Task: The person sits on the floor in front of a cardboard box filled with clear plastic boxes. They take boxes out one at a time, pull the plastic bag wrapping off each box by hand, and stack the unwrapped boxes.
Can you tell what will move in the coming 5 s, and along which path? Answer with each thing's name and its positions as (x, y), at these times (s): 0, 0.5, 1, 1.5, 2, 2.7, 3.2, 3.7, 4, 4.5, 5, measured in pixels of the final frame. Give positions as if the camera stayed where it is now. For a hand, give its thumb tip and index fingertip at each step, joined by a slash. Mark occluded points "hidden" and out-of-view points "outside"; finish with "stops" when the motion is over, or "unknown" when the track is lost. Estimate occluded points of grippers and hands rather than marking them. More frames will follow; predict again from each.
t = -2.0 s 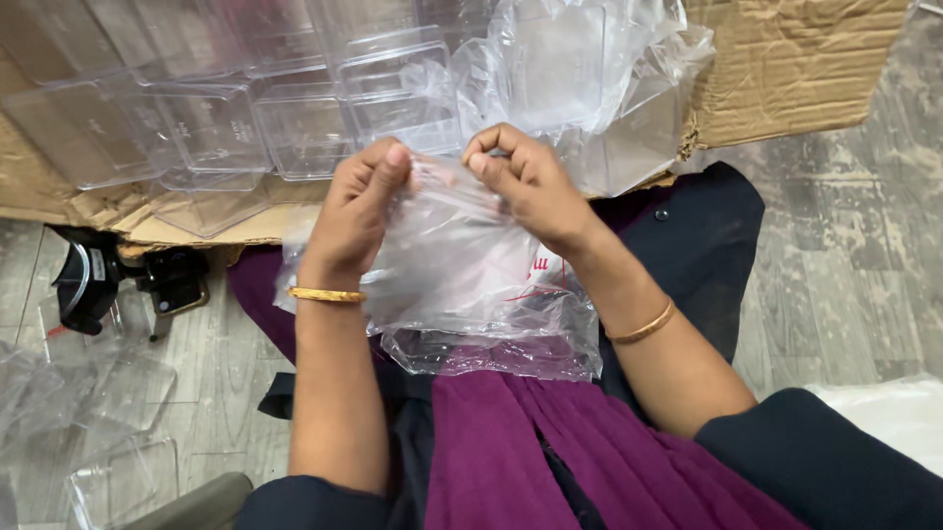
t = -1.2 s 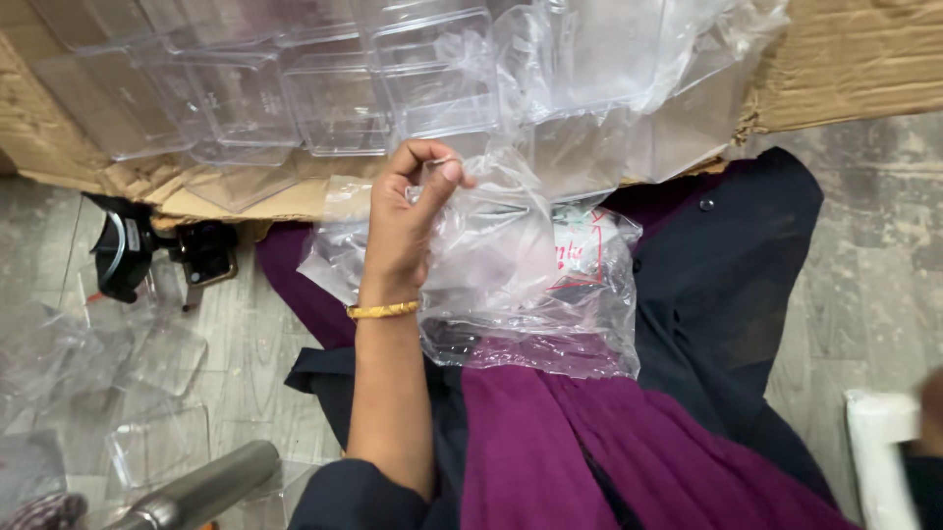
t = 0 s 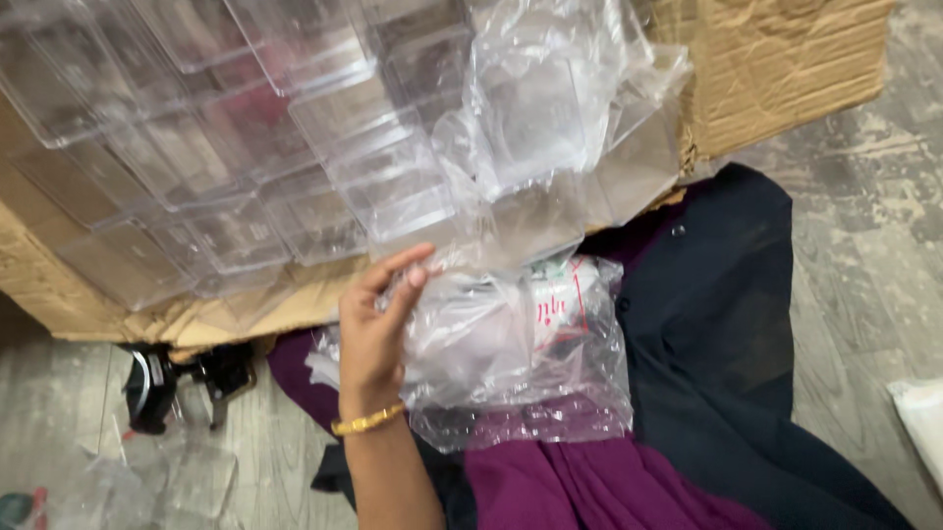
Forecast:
thin clear plastic bag: (469, 331) (454, 325) (468, 322) (392, 260) (414, 229) (409, 210) (378, 157) (433, 287) outside outside outside
clear plastic box: hidden hidden hidden (354, 110) (354, 110) (354, 110) (370, 103) (472, 327) outside (407, 21) outside
thin clear plastic bag: hidden hidden hidden hidden hidden hidden hidden hidden (390, 263) (411, 242) (412, 240)
left hand: (426, 274)/(425, 248) (424, 256)/(429, 231) (435, 246)/(449, 211) (367, 129)/(381, 125) (352, 149)/(378, 164) (346, 136)/(355, 137) (283, 64)/(309, 99) (336, 14)/(337, 94) (316, 52)/(334, 58) (316, 49)/(368, 50) (370, 111)/(387, 96)
right hand: (783, 52)/(805, 6) (750, 18)/outside unknown

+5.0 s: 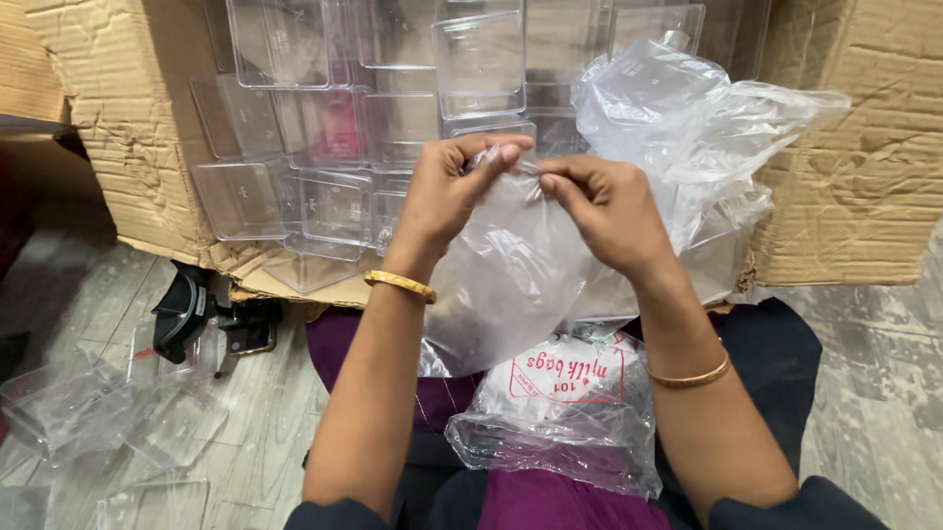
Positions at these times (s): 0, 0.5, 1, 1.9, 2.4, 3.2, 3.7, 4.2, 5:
thin clear plastic bag: (508, 265) (523, 230) (488, 119) (535, 118) (548, 178) (682, 122) stops
clear plastic box: (479, 65) (479, 65) (479, 65) (540, 81) (548, 184) (637, 100) stops
thin clear plastic bag: hidden hidden hidden (355, 191) (355, 191) (516, 284) (498, 276) (495, 294) (527, 274)
left hand: (518, 152)/(528, 145) (492, 122)/(509, 149) (443, 33)/(421, 52) outside/(454, 27) (527, 114)/(521, 120) (483, 131)/(501, 158) (493, 222)/(502, 205) (488, 229)/(497, 225) (458, 228)/(461, 244)
right hand: (550, 180)/(540, 168) (557, 129)/(547, 127) outside/(571, 6) (566, 44)/(518, 45) (680, 95)/(626, 102) (517, 207)/(513, 199) (519, 213)/(515, 205) (533, 216)/(522, 210) (575, 188)/(564, 207)

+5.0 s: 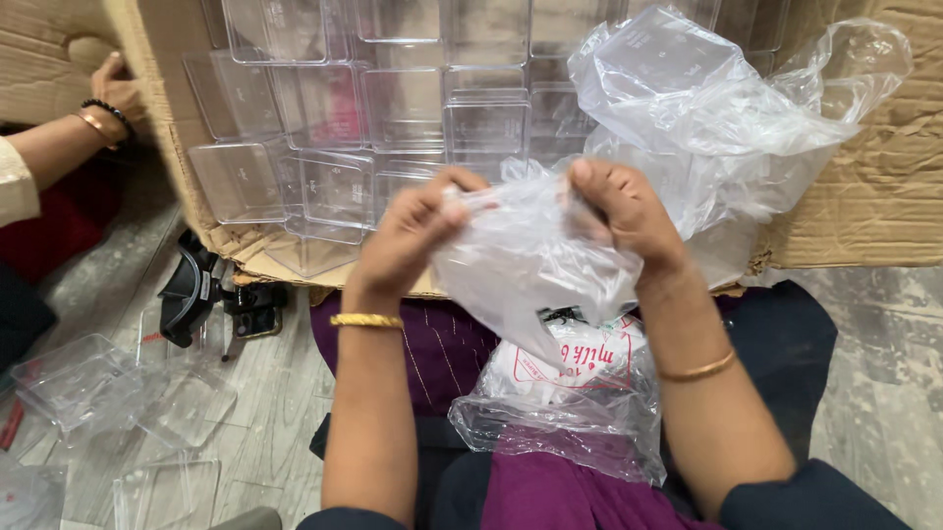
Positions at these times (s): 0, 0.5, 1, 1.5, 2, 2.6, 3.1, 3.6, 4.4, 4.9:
thin clear plastic bag: (533, 258) (497, 197) (531, 212) (666, 170) (844, 62) stops
clear plastic box: (488, 130) (487, 139) (520, 183) (670, 222) (815, 61) (790, 43) stops
thin clear plastic bag: hidden hidden hidden (527, 217) (545, 212) (539, 197) (509, 345) (455, 213) (460, 257) (463, 224)
clear plastic box: hidden hidden (413, 201) (413, 201) (413, 201) (413, 201) (413, 201) (413, 201) (414, 222) (452, 175)
left hand: (461, 210)/(465, 227) (435, 101)/(428, 99) (462, 147)/(471, 147) (509, 162)/(519, 176) (492, 155)/(517, 172) (516, 216)/(517, 195) (460, 309)/(461, 329) (387, 177)/(385, 162) (379, 207)/(372, 205) (384, 130)/(386, 125)
right hand: (584, 167)/(572, 187) (545, 100)/(527, 86) (553, 147)/(515, 157) (722, 130)/(664, 117) (823, 57)/(837, 23) (545, 222)/(534, 221) (564, 352)/(562, 366) (473, 157)/(460, 150) (437, 241)/(446, 198) (510, 137)/(496, 122)

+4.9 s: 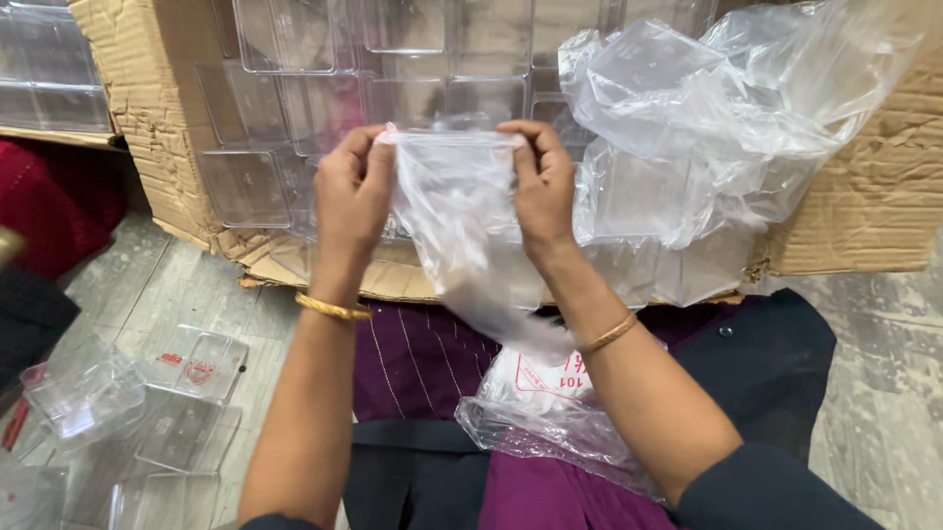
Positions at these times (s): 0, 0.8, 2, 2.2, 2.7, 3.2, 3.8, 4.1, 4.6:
thin clear plastic bag: (675, 96) (675, 96) (675, 96) (675, 96) (675, 96) (690, 161) (694, 171) hidden hidden
clear plastic box: (641, 77) (641, 77) (641, 77) (641, 77) (641, 77) (656, 187) (659, 191) hidden hidden
thin clear plastic bag: (464, 228) (504, 331) (656, 252) (652, 252) (579, 321) (575, 327) (579, 328) (595, 303) hidden
clear plastic box: (454, 177) (538, 390) (725, 262) (768, 253) (677, 348) (648, 341) (623, 336) (631, 331) hidden
bunch of bagged clear boxes: hidden hidden hidden hidden hidden (684, 189) (717, 179) (730, 189) (646, 239)
left hand: (388, 136)/(390, 132) (522, 130)/(517, 136) (662, 182)/(677, 147) (657, 209)/(659, 143) (547, 230)/(575, 203) (552, 246)/(576, 218) (565, 253)/(587, 227) (601, 221)/(617, 195) (725, 215)/(730, 197)
right hand: (510, 144)/(497, 130) (542, 276)/(543, 284) (686, 164)/(688, 151) (680, 182)/(695, 166) (708, 216)/(721, 180) (688, 218)/(698, 201) (780, 167)/(797, 150) (783, 152)/(809, 144) (710, 241)/(722, 178)

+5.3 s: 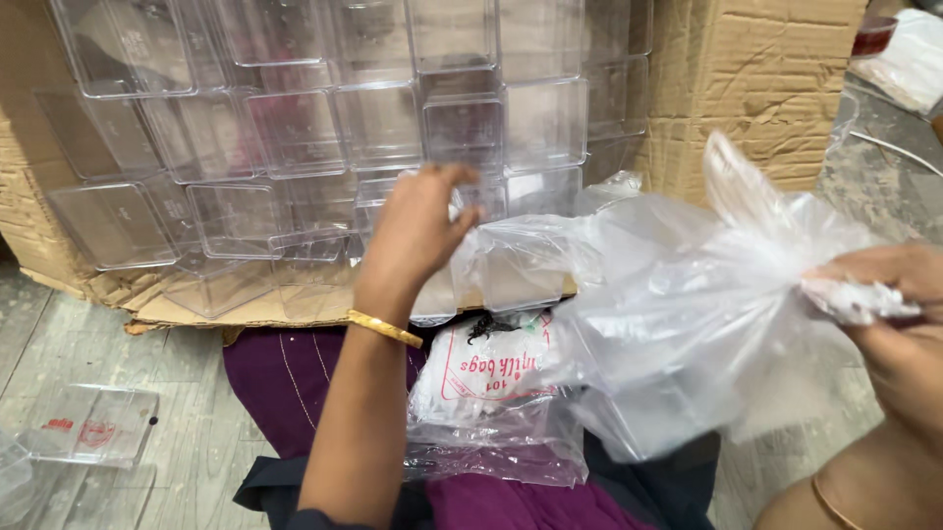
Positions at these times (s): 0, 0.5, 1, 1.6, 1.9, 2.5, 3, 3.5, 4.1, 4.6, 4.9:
bunch of bagged clear boxes: (707, 317) (735, 369) (734, 390) (682, 367) (670, 381) (672, 371) (762, 397) (921, 254) (812, 157) (789, 139) (776, 147)
left hand: (478, 210)/(472, 174) (552, 215)/(569, 204) (605, 211)/(611, 197) (764, 373)/(804, 358) (718, 251)/(740, 248) (658, 214)/(689, 207) outside (824, 138)/(850, 105) (709, 125)/(727, 111) (717, 134)/(733, 117) (716, 131)/(731, 116)
right hand: (816, 298)/(812, 296) (844, 358)/(840, 349) (820, 378)/(819, 357) (727, 377)/(730, 339) (732, 398)/(712, 374) (734, 366)/(738, 350) (877, 331)/(929, 290) outside (862, 125)/(870, 121) (841, 106)/(850, 101) (812, 132)/(816, 121)

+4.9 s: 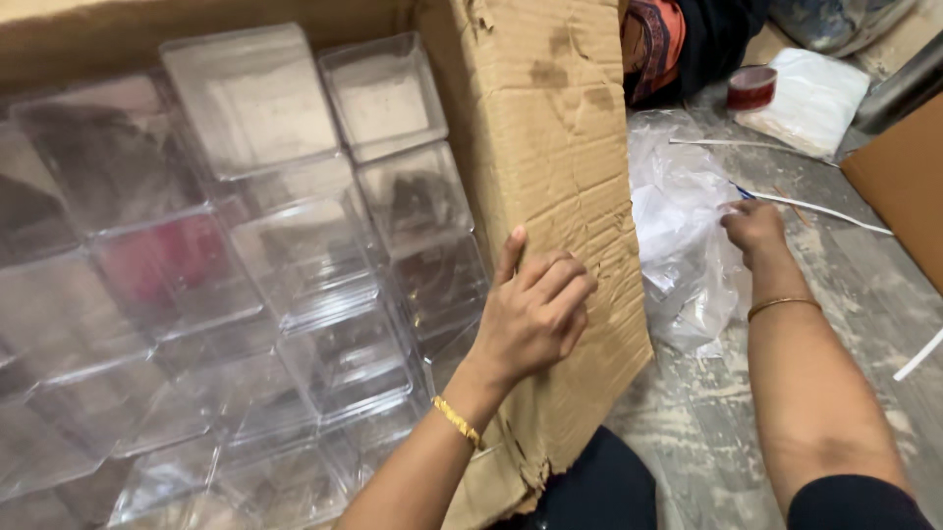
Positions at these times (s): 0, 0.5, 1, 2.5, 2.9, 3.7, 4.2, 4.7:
bunch of bagged clear boxes: (681, 236) (720, 277) stops
left hand: (578, 300)/(588, 285) (577, 284)/(586, 272) (338, 403)/(348, 389) (245, 495)/(262, 438) outside/(249, 476) outside/(266, 477) (260, 511)/(268, 461) (282, 503)/(280, 461)
right hand: (715, 214)/(717, 199) (724, 198)/(728, 174) (471, 385)/(462, 367) outside (415, 469)/(387, 426) (543, 445)/(522, 437) (532, 441)/(515, 411) (521, 440)/(505, 421)

